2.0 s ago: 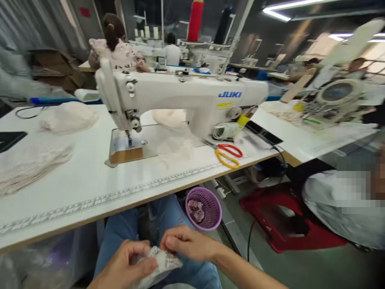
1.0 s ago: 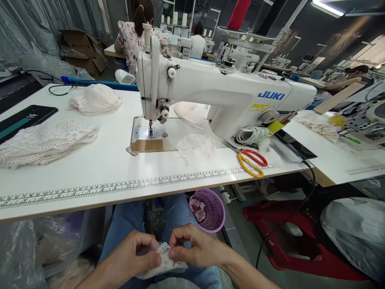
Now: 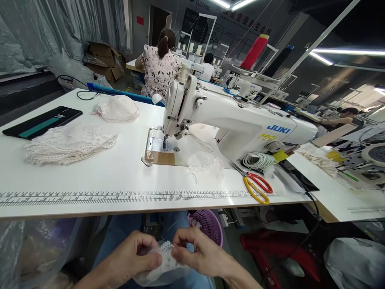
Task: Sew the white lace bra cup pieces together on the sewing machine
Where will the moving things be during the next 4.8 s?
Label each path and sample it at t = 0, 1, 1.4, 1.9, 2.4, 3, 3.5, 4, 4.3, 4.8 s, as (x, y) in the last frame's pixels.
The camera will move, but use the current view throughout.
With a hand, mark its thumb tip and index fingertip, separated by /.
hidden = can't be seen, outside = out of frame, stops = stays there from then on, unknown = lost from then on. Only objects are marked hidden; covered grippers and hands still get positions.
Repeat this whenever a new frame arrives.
white lace bra cup piece with mesh lining: (164, 265) (155, 158) (156, 156) (157, 153) (162, 155) (160, 153) (162, 149) stops
left hand: (165, 255)/(156, 261) (160, 152)/(157, 144) (158, 151)/(157, 144) (152, 139)/(155, 140) (159, 152)/(166, 152) (159, 146)/(164, 147) unknown
right hand: (173, 252)/(177, 257) (178, 149)/(173, 152) (173, 153)/(168, 156) (172, 155)/(168, 157) (172, 153)/(169, 156) (174, 150)/(170, 149) (174, 149)/(170, 148) (175, 151)/(171, 149) (171, 153)/(169, 151) (172, 152)/(170, 150)

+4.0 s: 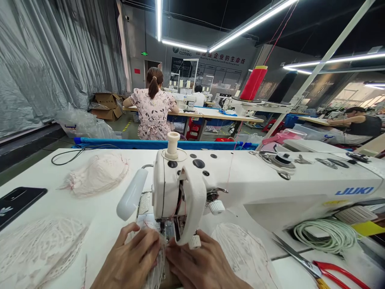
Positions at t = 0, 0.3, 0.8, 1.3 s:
white lace bra cup piece with mesh lining: (152, 255) (152, 254) (153, 250) (154, 233)
left hand: (155, 250)/(161, 244) (157, 250)/(165, 243) (158, 246)/(167, 238) (169, 259)/(163, 231)
right hand: (175, 257)/(167, 252) (168, 270)/(166, 257) (171, 261)/(167, 247) (166, 258)/(173, 253)

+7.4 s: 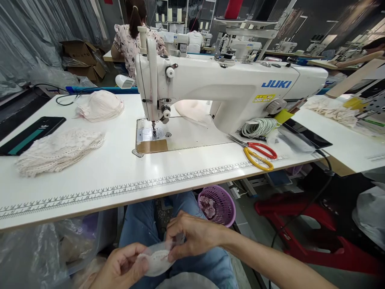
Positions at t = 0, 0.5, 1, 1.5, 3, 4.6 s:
white lace bra cup piece with mesh lining: (158, 259) (156, 261) (158, 272) (160, 272) (160, 266) (164, 270)
left hand: (153, 263)/(157, 259) (155, 255)/(155, 262) (148, 266)/(152, 269) (154, 269)/(155, 278) (156, 270)/(156, 261) (161, 263)/(165, 266)
right hand: (168, 264)/(170, 257) (175, 263)/(173, 251) (177, 266)/(174, 262) (179, 265)/(175, 264) (170, 274)/(173, 266) (170, 275)/(174, 268)

